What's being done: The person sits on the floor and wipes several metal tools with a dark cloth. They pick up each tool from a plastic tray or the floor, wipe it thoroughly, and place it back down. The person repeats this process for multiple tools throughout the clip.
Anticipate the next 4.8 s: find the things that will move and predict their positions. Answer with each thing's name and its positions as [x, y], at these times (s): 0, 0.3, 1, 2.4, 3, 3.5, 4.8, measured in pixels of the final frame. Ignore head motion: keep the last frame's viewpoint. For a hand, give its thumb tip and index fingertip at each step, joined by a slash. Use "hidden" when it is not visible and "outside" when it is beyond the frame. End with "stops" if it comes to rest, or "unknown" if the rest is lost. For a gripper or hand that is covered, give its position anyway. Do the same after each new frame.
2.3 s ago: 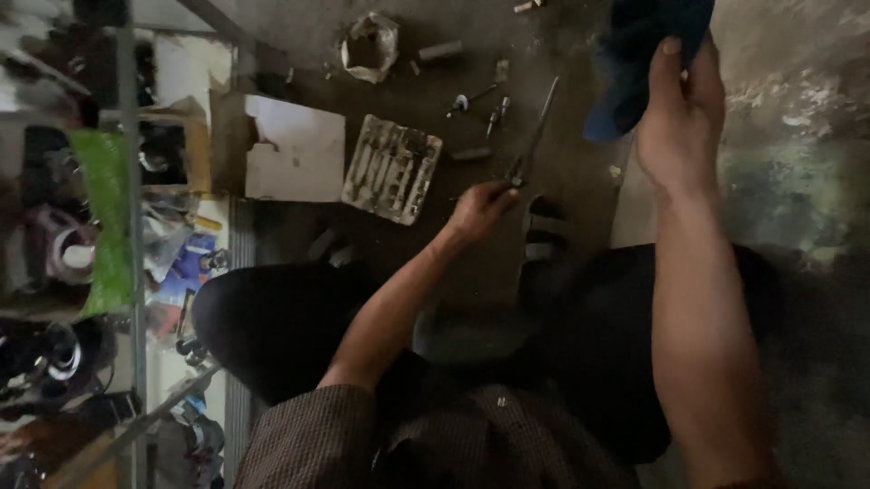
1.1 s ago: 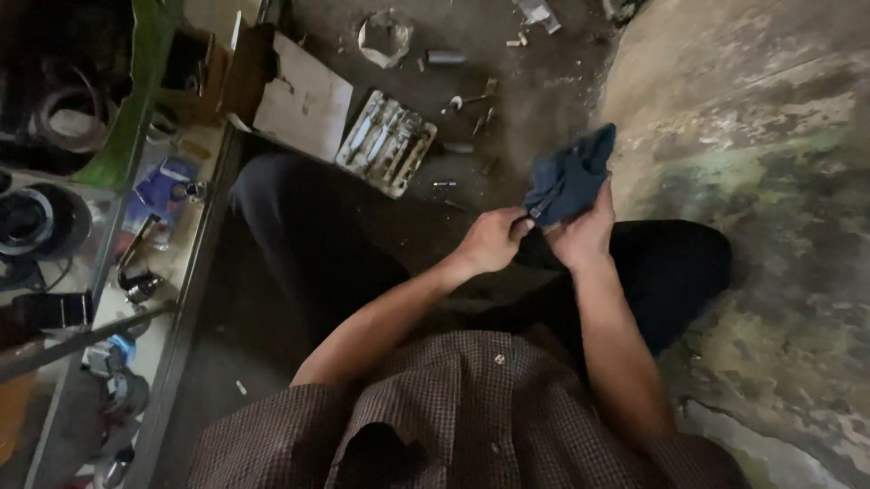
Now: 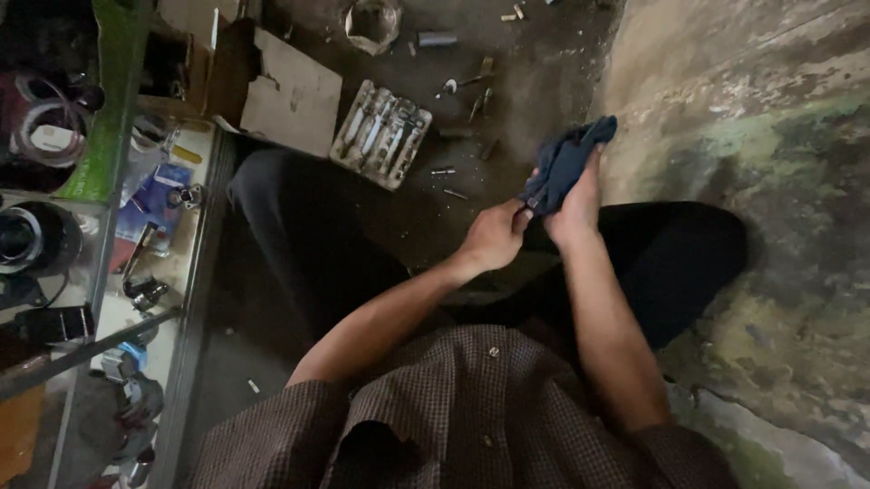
dark blue cloth: [563, 166] [605, 161] [557, 187] [566, 175] [656, 146] [674, 152] [637, 133]
long metal rod tool: [531, 204] [564, 203] [552, 190] [555, 154] [592, 173] [627, 191] [601, 165]
left hand: [530, 215]/[525, 213] [532, 237]/[529, 235] [523, 228]/[524, 230] [522, 213]/[524, 212] [458, 195]/[447, 187] [393, 144]/[387, 129] [354, 130]/[357, 125]
right hand: [606, 144]/[565, 145] [662, 131]/[615, 131] [590, 166]/[549, 165] [599, 162]/[547, 156] [717, 117]/[660, 123] [724, 114]/[698, 106] [676, 104]/[663, 103]

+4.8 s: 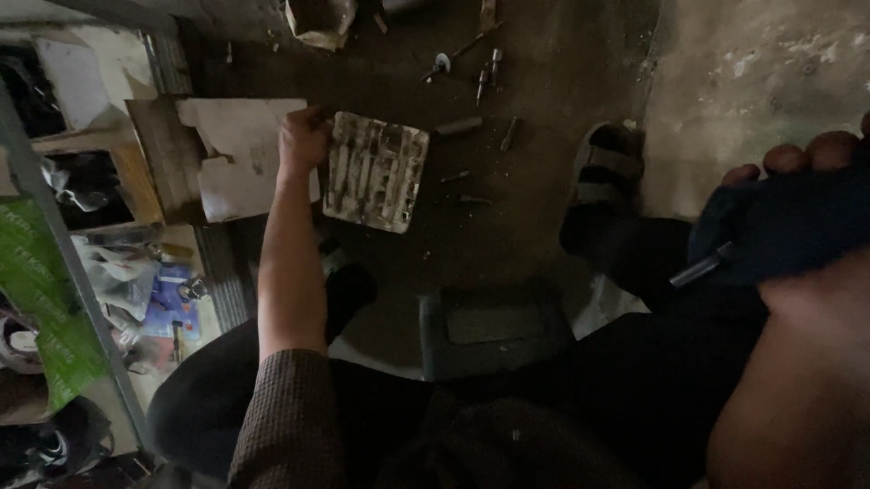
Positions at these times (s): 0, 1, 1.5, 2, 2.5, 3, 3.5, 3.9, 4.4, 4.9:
dark blue cloth: [786, 224] [760, 237] [762, 227] [779, 216] [808, 159] [711, 273] [616, 277] [659, 272] [767, 275] [588, 312]
long metal rod tool: [704, 266] [677, 277] [680, 263] [694, 258] [671, 250] [601, 349] [544, 352] [534, 315] [578, 304] [589, 151]
left hand: [326, 118]/[330, 106] [327, 119]/[331, 108] [324, 131]/[327, 114] [312, 138]/[302, 118] [275, 95]/[258, 90] [594, 382]/[586, 359] [532, 367]/[528, 365] [498, 308]/[509, 284] [516, 330]/[528, 352] [514, 272]/[531, 291]
right hand: outside/[858, 181] [826, 215]/[823, 180] [847, 192]/[829, 183] outside/[848, 156] outside/[832, 109] [845, 235]/[727, 254] [719, 236]/[631, 234] [782, 228]/[674, 242] outside/[772, 259] [669, 299]/[579, 272]

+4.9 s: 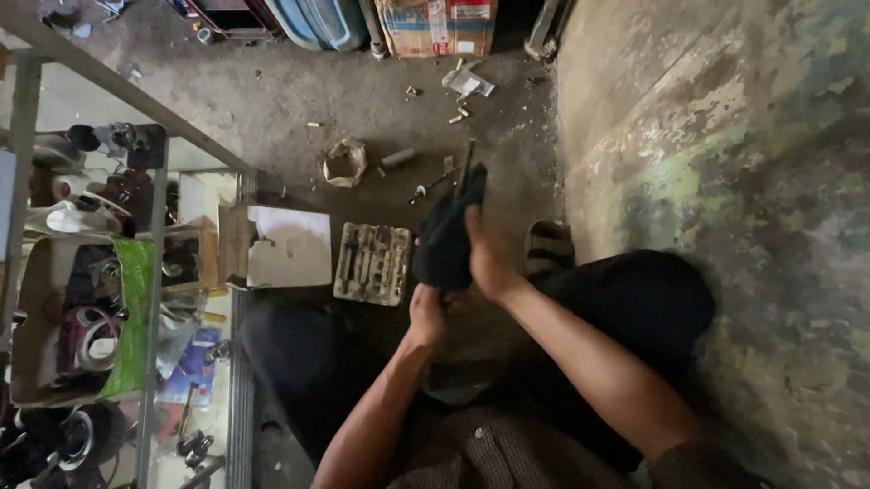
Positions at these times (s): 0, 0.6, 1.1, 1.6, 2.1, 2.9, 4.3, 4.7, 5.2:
dark blue cloth: [449, 234] [432, 275] [413, 292] [398, 288] [402, 260] [467, 227] [445, 283] [448, 265] [457, 257]
long metal rod tool: [459, 190] [390, 245] [349, 255] [357, 257] [352, 241] [364, 232] [373, 245] [380, 228] [424, 216]
left hand: [437, 275]/[451, 288] [377, 247]/[385, 233] [326, 244]/[338, 234] [330, 236]/[342, 228] [339, 234]/[334, 231] [333, 243]/[329, 230] [338, 235]/[341, 223] [347, 211]/[340, 197] [411, 190]/[393, 175]
right hand: [474, 207]/[443, 219] [416, 262]/[401, 258] [413, 275]/[402, 291] [399, 295]/[398, 277] [399, 278]/[412, 258] [496, 194]/[480, 195] [432, 261]/[416, 254] [432, 264]/[435, 231] [448, 240]/[448, 206]

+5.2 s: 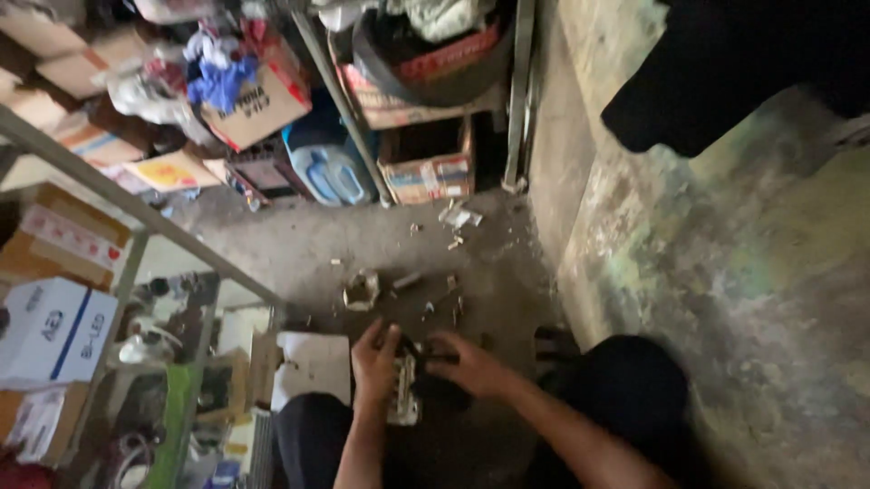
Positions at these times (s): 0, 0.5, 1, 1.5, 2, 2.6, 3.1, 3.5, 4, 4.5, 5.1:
dark blue cloth: [442, 383] [450, 344] [455, 318] [448, 321] [457, 313] [479, 293] [492, 274] [490, 280] [493, 287] [504, 276] [460, 311]
long metal rod tool: [412, 350] [461, 291] [474, 277] [450, 285] [461, 288] [471, 305] [471, 314] [465, 313] [459, 315] [461, 308] [439, 297]
left hand: [396, 329]/[383, 320] [422, 329]/[425, 336] [447, 336]/[439, 326] [429, 327]/[437, 329] [440, 330]/[448, 337] [453, 338]/[456, 349] [452, 339]/[457, 350] [446, 345]/[446, 366] [433, 345]/[436, 369] [432, 347]/[445, 365] [432, 345]/[440, 348]
right hand: [429, 368]/[430, 338] [461, 317]/[458, 310] [463, 308]/[455, 302] [450, 309]/[464, 296] [457, 305]/[470, 288] [475, 291]/[496, 281] [485, 279]/[508, 274] [482, 288]/[503, 277] [487, 292]/[507, 280] [501, 275]/[522, 263] [451, 316]/[468, 298]

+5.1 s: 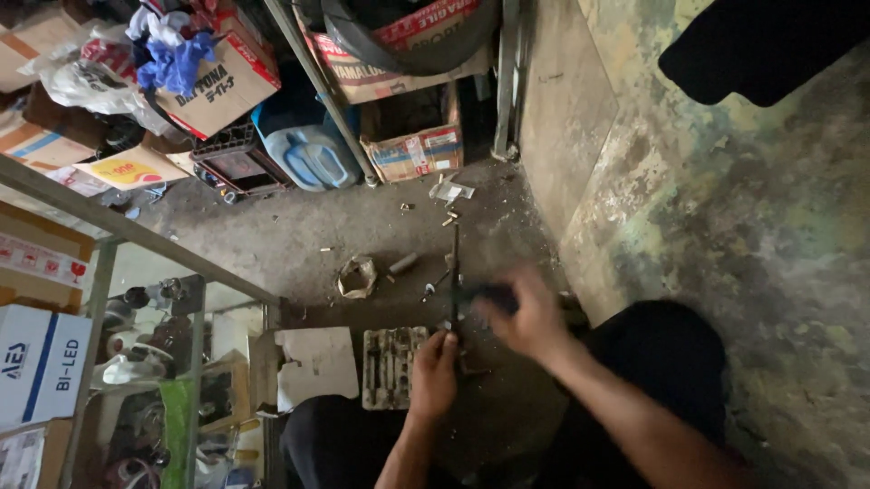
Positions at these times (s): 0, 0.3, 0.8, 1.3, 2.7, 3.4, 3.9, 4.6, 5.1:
dark blue cloth: [489, 296] [502, 270] [520, 274] [514, 305] [462, 320] [527, 256] [526, 274] [534, 277] [569, 253]
long metal rod tool: [454, 281] [475, 286] [488, 306] [483, 293] [480, 299] [482, 304] [497, 310] [504, 351] [508, 331]
left hand: [452, 336]/[460, 338] [466, 341]/[468, 338] [476, 348]/[477, 343] [450, 337]/[460, 349] [455, 340]/[453, 336] [442, 348]/[444, 343] [463, 351]/[463, 367] [481, 375]/[481, 403] [468, 369]/[473, 396]
right hand: [480, 303]/[498, 280] [497, 276]/[516, 256] [510, 281]/[530, 263] [508, 274]/[493, 293] [463, 322]/[478, 302] [512, 275]/[530, 258] [566, 249]/[523, 242] [555, 247]/[529, 255] [624, 217]/[604, 219]

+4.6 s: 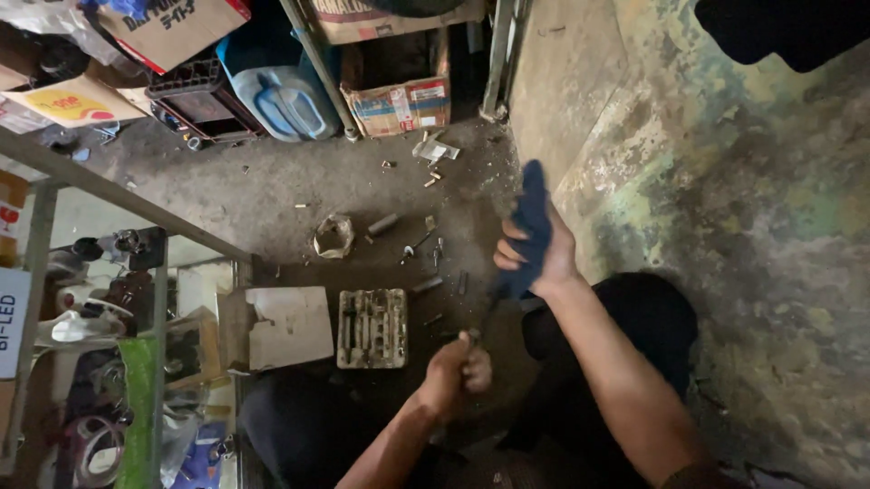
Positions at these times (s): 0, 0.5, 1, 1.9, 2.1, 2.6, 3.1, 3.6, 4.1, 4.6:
dark blue cloth: [526, 234] [562, 208] [446, 267] [448, 293] [473, 255] [480, 251] [486, 257] [472, 244] [487, 249] [453, 273]
long metal rod tool: [489, 310] [495, 289] [427, 260] [417, 303] [405, 293] [454, 281] [474, 308] [457, 296] [432, 270] [444, 282]
left hand: [466, 333]/[466, 361] [453, 328]/[458, 355] [429, 316]/[448, 334] [387, 307]/[385, 298] [358, 307]/[356, 303] [433, 308]/[432, 307] [464, 329]/[461, 351] [449, 330]/[443, 326] [425, 320]/[429, 340] [435, 324]/[443, 349]
right hand: [549, 201]/[522, 210] [624, 168]/[600, 171] [477, 255]/[449, 251] [447, 306]/[443, 286] [468, 258]/[460, 247] [509, 224]/[490, 213] [513, 217]/[483, 234] [491, 223]/[480, 225] [524, 216]/[507, 216] [481, 246]/[447, 247]

